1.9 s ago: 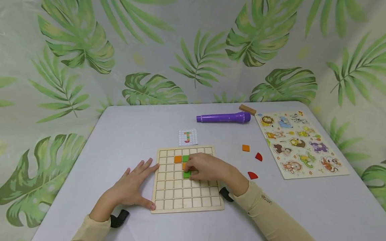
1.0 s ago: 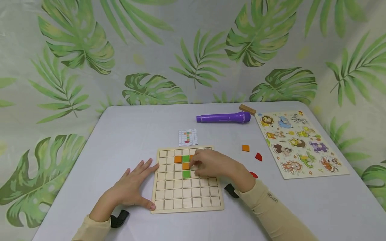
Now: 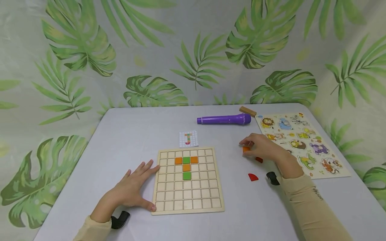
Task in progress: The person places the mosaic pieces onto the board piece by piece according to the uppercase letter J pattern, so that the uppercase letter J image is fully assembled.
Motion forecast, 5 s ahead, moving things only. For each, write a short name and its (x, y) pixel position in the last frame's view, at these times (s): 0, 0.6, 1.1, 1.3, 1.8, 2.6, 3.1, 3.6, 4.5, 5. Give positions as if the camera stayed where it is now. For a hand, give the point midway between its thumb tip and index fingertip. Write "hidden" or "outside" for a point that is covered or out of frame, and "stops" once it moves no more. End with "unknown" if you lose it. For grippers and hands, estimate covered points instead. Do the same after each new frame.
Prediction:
orange square tile: (246, 150) (246, 149) (246, 149) (246, 149) (242, 151) (226, 157) (213, 165) (201, 175) (188, 184) (188, 184)
right hand: (242, 150) (246, 150) (246, 150) (246, 150) (242, 151) (227, 158) (214, 167) (202, 176) (190, 186) (190, 186)

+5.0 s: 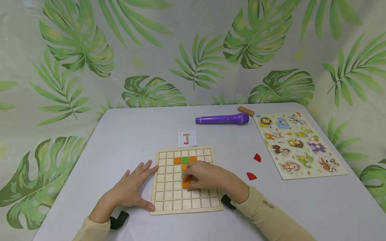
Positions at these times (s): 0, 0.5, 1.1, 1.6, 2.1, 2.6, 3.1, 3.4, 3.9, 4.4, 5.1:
red quarter-circle tile: (252, 176) (252, 176) (252, 176) (252, 176) (252, 176) (252, 176) (251, 176) (249, 177) (245, 180) (242, 183) (235, 182)
right hand: (188, 186) (188, 186) (189, 187) (200, 178) (227, 169) (246, 172) (250, 177) (249, 179) (243, 180) (243, 183) (236, 184)

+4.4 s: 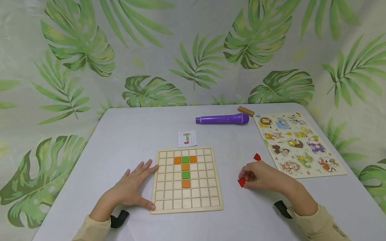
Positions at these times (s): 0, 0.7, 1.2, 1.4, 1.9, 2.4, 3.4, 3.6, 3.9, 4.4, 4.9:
red quarter-circle tile: (242, 182) (235, 182) (212, 185) (201, 189) (192, 192) stops
red quarter-circle tile: (258, 157) (258, 157) (258, 157) (258, 157) (258, 157) (258, 157) (258, 157) (258, 157) (258, 157) (258, 154) (244, 155)
right hand: (243, 183) (236, 183) (214, 187) (204, 189) (195, 191) (193, 191) (207, 176) (227, 164) (252, 156) (255, 155) (245, 157)

